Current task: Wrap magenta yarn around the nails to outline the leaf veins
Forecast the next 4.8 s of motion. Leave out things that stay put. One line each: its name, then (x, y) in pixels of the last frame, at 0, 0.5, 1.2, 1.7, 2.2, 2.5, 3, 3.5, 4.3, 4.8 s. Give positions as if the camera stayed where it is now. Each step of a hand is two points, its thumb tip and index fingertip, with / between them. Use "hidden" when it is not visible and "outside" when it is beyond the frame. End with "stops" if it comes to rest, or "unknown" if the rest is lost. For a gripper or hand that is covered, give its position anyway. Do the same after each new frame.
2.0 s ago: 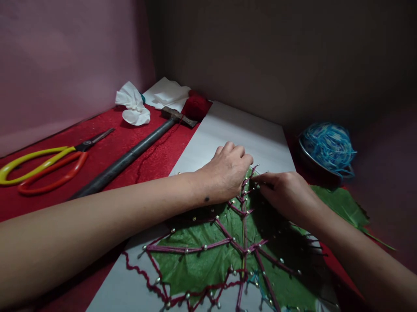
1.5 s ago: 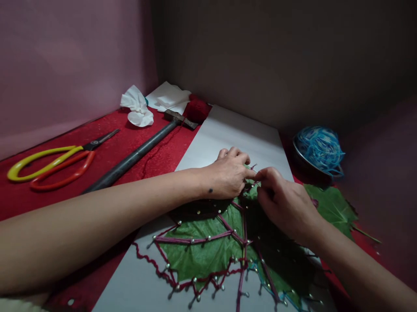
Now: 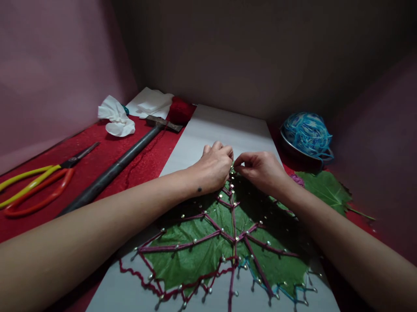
magenta yarn with small ball: (234, 166) (239, 182) (242, 178) (236, 168) (233, 164) (235, 164) (233, 168) (233, 164) (235, 171) (235, 172)
left hand: (230, 170)/(228, 175) (232, 170)/(228, 175) (236, 178)/(236, 181) (230, 171)/(232, 179) (225, 167)/(224, 172) (227, 165)/(226, 171) (234, 168)/(233, 172) (230, 170)/(227, 172) (225, 165)/(222, 172) (225, 166)/(222, 171)
right hand: (238, 167)/(232, 169) (252, 186)/(241, 191) (254, 179)/(245, 181) (243, 167)/(237, 170) (239, 162)/(232, 163) (245, 164)/(237, 167) (244, 174)/(235, 176) (241, 166)/(235, 168) (246, 174)/(240, 181) (243, 179)/(240, 188)

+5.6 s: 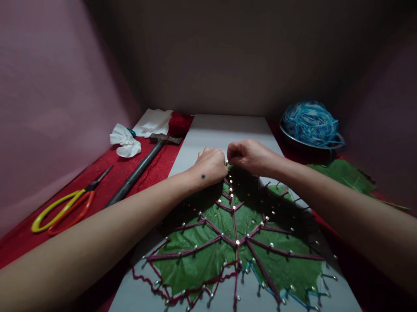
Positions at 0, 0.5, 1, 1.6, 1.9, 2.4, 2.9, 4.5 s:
left hand: (220, 170)/(222, 175) (224, 170)/(221, 174) (223, 169)/(220, 172) (221, 167)/(221, 172) (221, 166)/(221, 171) (224, 168)/(223, 167) (224, 170)/(226, 172) (223, 162)/(223, 165)
right hand: (234, 161)/(229, 164) (232, 157)/(228, 159) (232, 157)/(227, 159) (235, 156)/(229, 159) (231, 155)/(225, 157) (239, 166)/(231, 169) (242, 168)/(232, 171) (241, 168)/(231, 173)

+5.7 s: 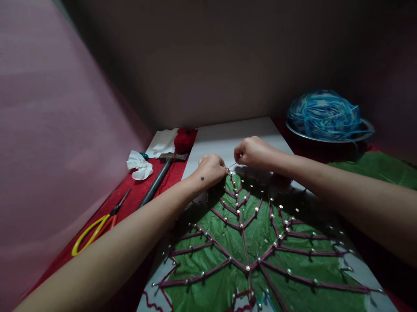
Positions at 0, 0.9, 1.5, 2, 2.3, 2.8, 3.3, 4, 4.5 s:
magenta yarn with small ball: (231, 166) (233, 173) (228, 165) (233, 170) (233, 172) (235, 171) (238, 175) stops
left hand: (226, 173)/(227, 176) (225, 170)/(228, 170) (225, 169)/(226, 173) (224, 168)/(227, 170) (226, 170)/(227, 171) (226, 167)/(226, 171) (202, 171)/(204, 169) (179, 187)/(182, 186) (178, 188)/(183, 187)
right hand: (242, 161)/(236, 166) (249, 177)/(240, 182) (234, 163)/(229, 165) (247, 170)/(238, 175) (248, 175)/(239, 182) stops

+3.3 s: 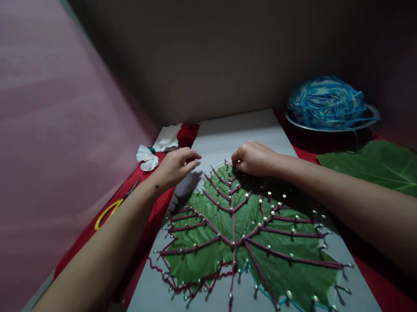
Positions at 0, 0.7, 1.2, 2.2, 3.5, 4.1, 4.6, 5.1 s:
magenta yarn with small ball: (233, 166) (234, 167) (234, 168) (235, 166) (235, 165) (236, 166) (232, 163) (275, 170)
left hand: (199, 162)/(201, 160) (180, 177)/(183, 177) (179, 178)/(184, 177) (179, 179)/(184, 177) (177, 178)/(184, 174) (175, 175)/(180, 169) (221, 160)/(230, 159) (226, 157)/(229, 162)
right hand: (242, 165)/(234, 170) (242, 165)/(234, 169) (241, 167)/(235, 171) (242, 166)/(236, 171) (243, 166)/(236, 166) (243, 166)/(235, 167) (238, 164)/(235, 168) (232, 152)/(232, 155)

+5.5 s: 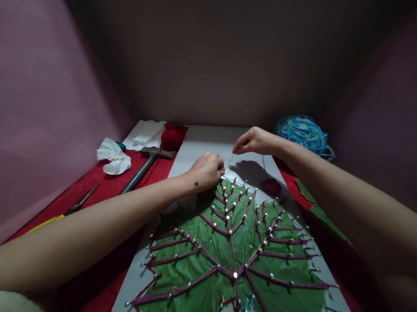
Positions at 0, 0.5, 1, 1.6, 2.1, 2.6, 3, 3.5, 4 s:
magenta yarn with small ball: (270, 186) (232, 165) (262, 154) stops
left hand: (221, 171)/(222, 175) (222, 172)/(223, 175) (224, 173)/(224, 177) (219, 169)/(223, 162) (230, 173)/(227, 173) (219, 173)/(218, 175) stops
right hand: (236, 151)/(233, 151) (239, 158)/(228, 154) (231, 169)/(231, 170) (233, 168)/(234, 171) (232, 169)/(230, 173) (231, 173)/(226, 173) (228, 172)/(219, 172) stops

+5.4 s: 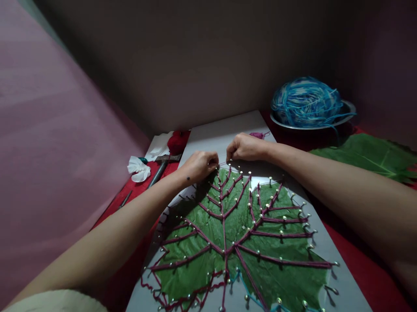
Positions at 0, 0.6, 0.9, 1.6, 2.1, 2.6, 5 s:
magenta yarn with small ball: (257, 136) (230, 155) (257, 136) (236, 130) stops
crinkled red yarn strand: (147, 287) (147, 287) (147, 287) (147, 287) (147, 287) (147, 287) (195, 249)
left hand: (214, 166)/(218, 168) (191, 173)/(193, 173) (167, 185)/(172, 184) (166, 187)/(170, 186) (171, 188)/(173, 187) (171, 184)/(173, 187) unknown
right hand: (237, 156)/(226, 162) (249, 140)/(239, 140) (264, 140)/(254, 137) (250, 127)/(244, 131) (319, 168)/(305, 162) (298, 176)/(295, 168) outside

